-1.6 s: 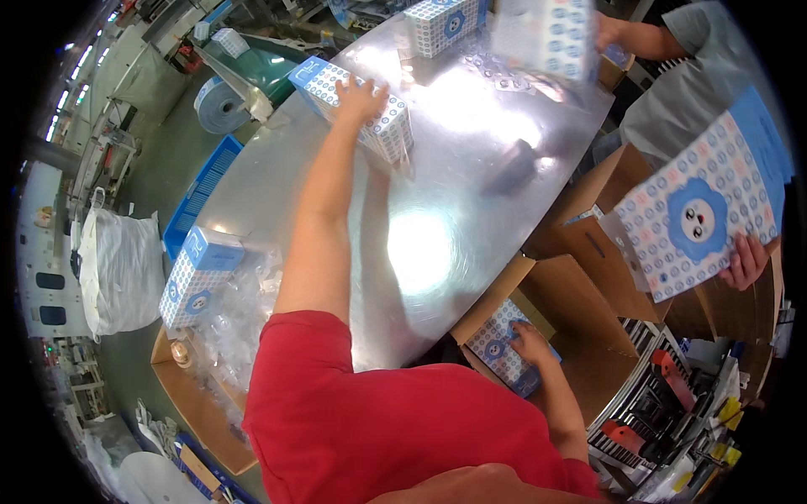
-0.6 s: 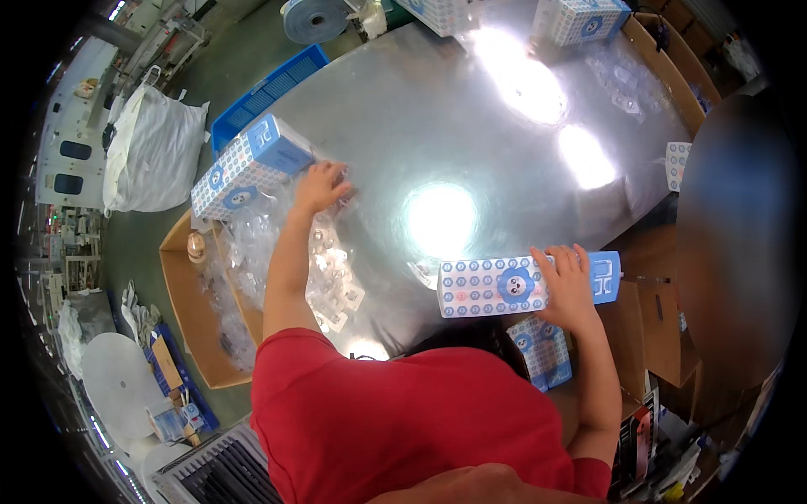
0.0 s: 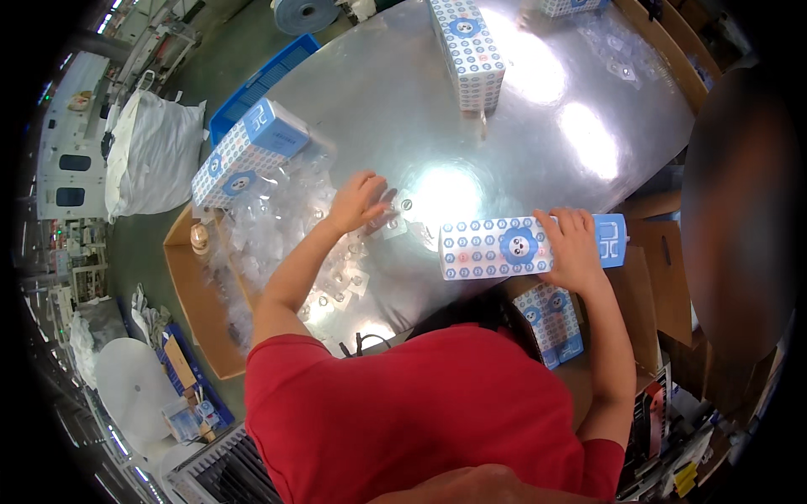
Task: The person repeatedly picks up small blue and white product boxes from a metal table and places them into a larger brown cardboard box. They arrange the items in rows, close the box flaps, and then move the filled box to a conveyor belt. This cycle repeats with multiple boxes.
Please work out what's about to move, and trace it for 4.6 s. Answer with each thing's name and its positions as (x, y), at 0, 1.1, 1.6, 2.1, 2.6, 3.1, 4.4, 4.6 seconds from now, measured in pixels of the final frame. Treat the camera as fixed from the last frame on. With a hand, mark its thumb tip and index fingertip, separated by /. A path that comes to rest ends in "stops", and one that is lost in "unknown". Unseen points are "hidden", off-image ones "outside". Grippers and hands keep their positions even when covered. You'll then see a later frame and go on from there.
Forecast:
blue and white tissue pack: (530, 244) (692, 297) (618, 440) hidden hidden hidden hidden (670, 434)
blue and white tissue pack: (467, 50) (467, 50) (467, 50) (467, 50) (467, 50) (467, 50) (538, 144) (588, 182)
small clear plastic hook: (401, 205) (382, 174) (519, 347) (514, 326) hidden hidden hidden hidden
left hand: (387, 211)/(386, 187) (386, 159)/(387, 165) (527, 351)/(522, 349) (519, 329)/(513, 325) (508, 323)/(502, 314) (527, 351)/(509, 341) (509, 158)/(552, 118) (538, 164)/(591, 144)
right hand: (539, 262)/(539, 215) (645, 361)/(665, 325) (604, 491)/(630, 465) unknown

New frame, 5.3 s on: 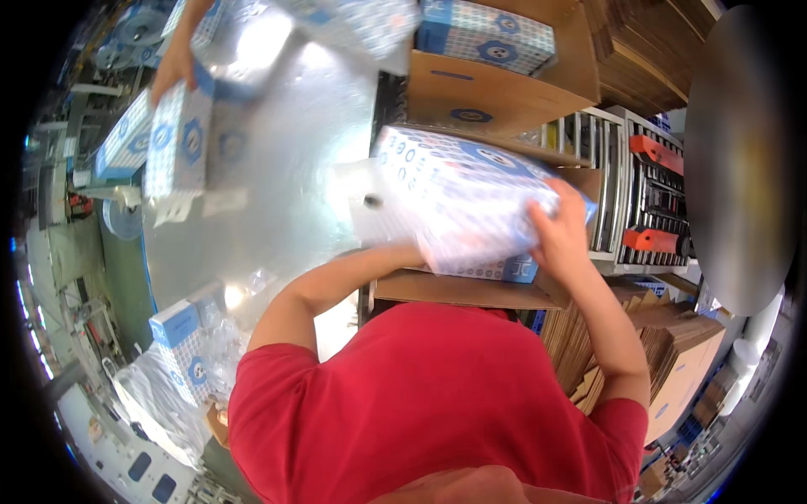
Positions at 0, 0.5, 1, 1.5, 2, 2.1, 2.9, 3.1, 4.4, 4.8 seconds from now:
brown cardboard carton: (479, 258) (479, 258) (479, 258) (479, 258) (479, 258) (479, 258) (479, 258) (479, 258) (486, 220) (514, 209)
blue and white tissue pack: (485, 202) (452, 170) (460, 173) (460, 173) (460, 173) (460, 173) (460, 173) (460, 173) hidden hidden
blue and white tissue pack: (479, 267) (471, 244) stops
blue and white tissue pack: hidden (147, 149) (147, 149) (147, 134) (295, 182) (283, 203) (315, 283) (644, 219) (486, 176) (486, 176)
blue and white tissue pack: hidden hidden hidden (102, 155) (102, 155) (165, 144) (224, 208) (349, 145) (558, 246) (558, 246)
left hand: (453, 246)/(458, 236) (318, 255)/(306, 232) (235, 290)/(221, 285) (169, 125)/(143, 98) (194, 106)/(183, 91) (162, 122)/(158, 121) (241, 221)/(218, 180) (291, 213)/(250, 164) (396, 187)/(378, 170) (406, 194)/(397, 181)
right hand: (533, 229)/(529, 189) (477, 178)/(451, 151) (479, 183)/(467, 163) (468, 225)/(457, 201) (339, 173)/(297, 189) (324, 197)/(285, 215) (431, 260)/(412, 186) (662, 265)/(645, 225) (564, 189)/(584, 158) (539, 254)/(558, 204)

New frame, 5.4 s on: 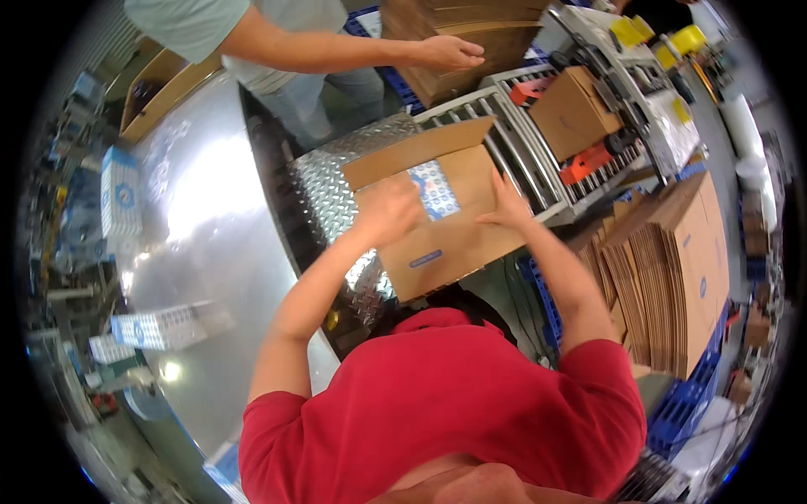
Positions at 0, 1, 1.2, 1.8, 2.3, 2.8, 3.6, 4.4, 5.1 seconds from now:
brown cardboard carton: (431, 212) (509, 166) (538, 140) (585, 110) (608, 116) (608, 116) hidden hidden hidden
brown cardboard carton: (701, 258) (701, 258) (701, 258) (701, 258) (707, 261) (674, 284) (459, 246) (371, 259) (452, 210)
left hand: (414, 209)/(416, 192) (447, 208)/(426, 205) (472, 177)/(449, 173) (527, 113)/(501, 102) (453, 268)/(443, 269) (538, 235)/(538, 249) (369, 283)/(356, 264) (359, 380)/(342, 336) (366, 277)/(354, 282)
right hand: (478, 222)/(495, 169) (505, 143)/(515, 124) (513, 146)/(512, 121) (560, 113)/(562, 102) (662, 266)/(682, 255) (608, 301)/(609, 304) (497, 216)/(493, 178) (395, 310)/(361, 299) (558, 167)/(540, 169)

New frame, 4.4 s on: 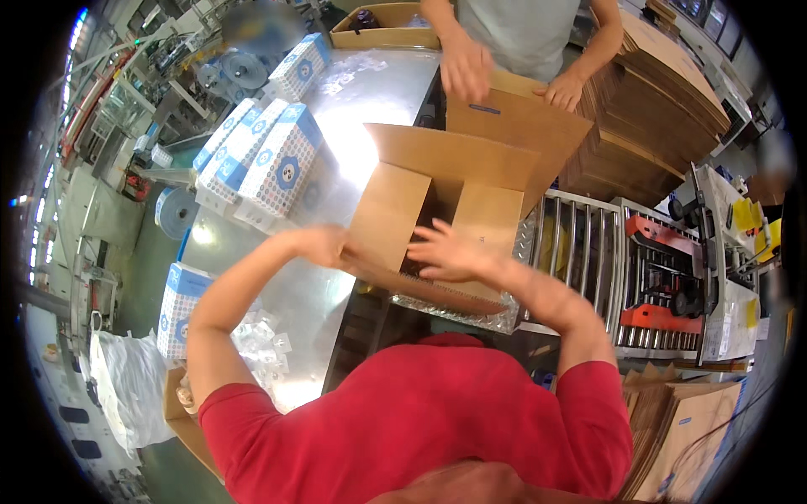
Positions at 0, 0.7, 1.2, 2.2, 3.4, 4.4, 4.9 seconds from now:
brown cardboard carton: (441, 220) (520, 265) (517, 255) (456, 244) (447, 225) stops
blue and white tissue pack: (282, 161) (282, 161) (282, 161) (244, 151) (251, 240) (305, 186) (593, 232)
blue and white tissue pack: hidden hidden hidden (191, 140) (227, 147) (225, 233) (461, 176)
left hand: (360, 285)/(377, 255) (419, 266)/(407, 266) (578, 338)/(583, 306) (251, 188)/(250, 180) (235, 146)/(229, 143) (230, 247)/(202, 225) (387, 215)/(399, 170)
right hand: (425, 277)/(410, 250) (621, 284)/(607, 281) (591, 279)/(600, 253) (522, 247)/(521, 241) (290, 279)/(266, 277) (397, 203)/(359, 168) (600, 256)/(587, 233)

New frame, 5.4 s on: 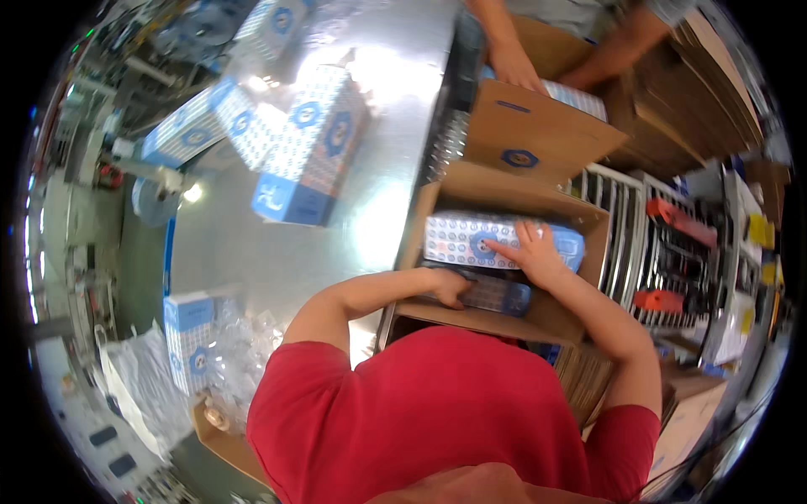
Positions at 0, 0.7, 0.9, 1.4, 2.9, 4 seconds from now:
blue and white tissue pack: (504, 242) (432, 246) (432, 246) hidden hidden hidden
blue and white tissue pack: (309, 145) (322, 151) (328, 169) (424, 169) (486, 229) (492, 229)
blue and white tissue pack: (246, 122) (269, 138) (276, 233) (272, 256) (484, 296) (484, 296)
small clear plastic hook: hidden hidden hidden hidden (339, 327) (285, 312)
left hand: (460, 303)/(475, 285) (292, 188)/(265, 155) (300, 298)/(268, 254) (286, 268)/(259, 230) (337, 332)/(323, 314) (290, 315)/(293, 315)
right hand: (517, 252)/(488, 240) (310, 127)/(345, 79) (300, 181)/(303, 119) (495, 225)/(513, 124) (504, 245)/(486, 214) (302, 295)/(298, 282)

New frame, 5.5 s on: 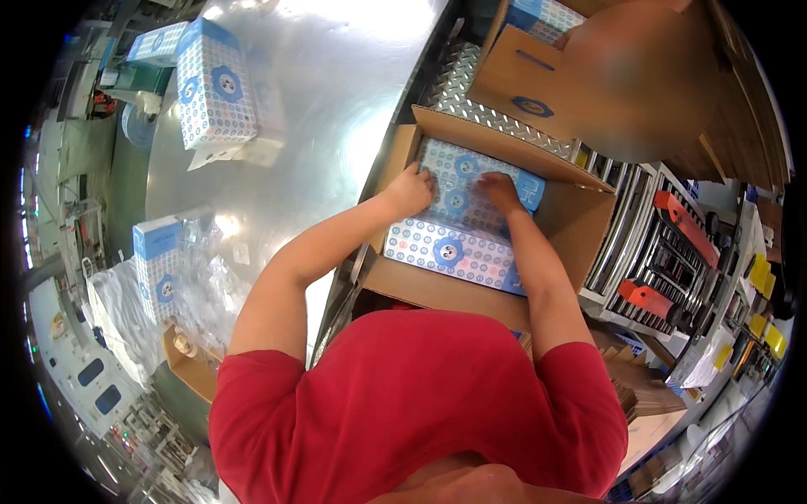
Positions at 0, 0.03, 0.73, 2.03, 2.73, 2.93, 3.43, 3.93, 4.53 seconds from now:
brown cardboard carton: (485, 220) (485, 220) (485, 220) (485, 220) (485, 220) (485, 220) (485, 220) (484, 221) (507, 220)
blue and white tissue pack: (214, 86) (214, 86) (214, 86) (322, 171) (431, 180) (644, 278) (461, 183) (493, 168) (520, 175)
blue and white tissue pack: (156, 44) (156, 44) hidden (192, 55) (264, 120) (403, 107) (477, 189) (514, 237) (514, 237)
left hand: (422, 195)/(430, 188) (419, 196)/(429, 188) (267, 239)/(265, 236) (236, 30)/(229, 21) (278, 133)/(275, 83) (327, 168)/(317, 83) (456, 205)/(462, 190) (414, 153)/(408, 122) (399, 160)/(396, 138)
right hand: (477, 182)/(479, 180) (479, 181)/(481, 178) (475, 178)/(474, 167) (336, 174)/(285, 139) (502, 296)/(548, 232) (633, 326)/(625, 295) (536, 250)/(539, 207) (525, 221)/(547, 184) (530, 261)/(554, 219)

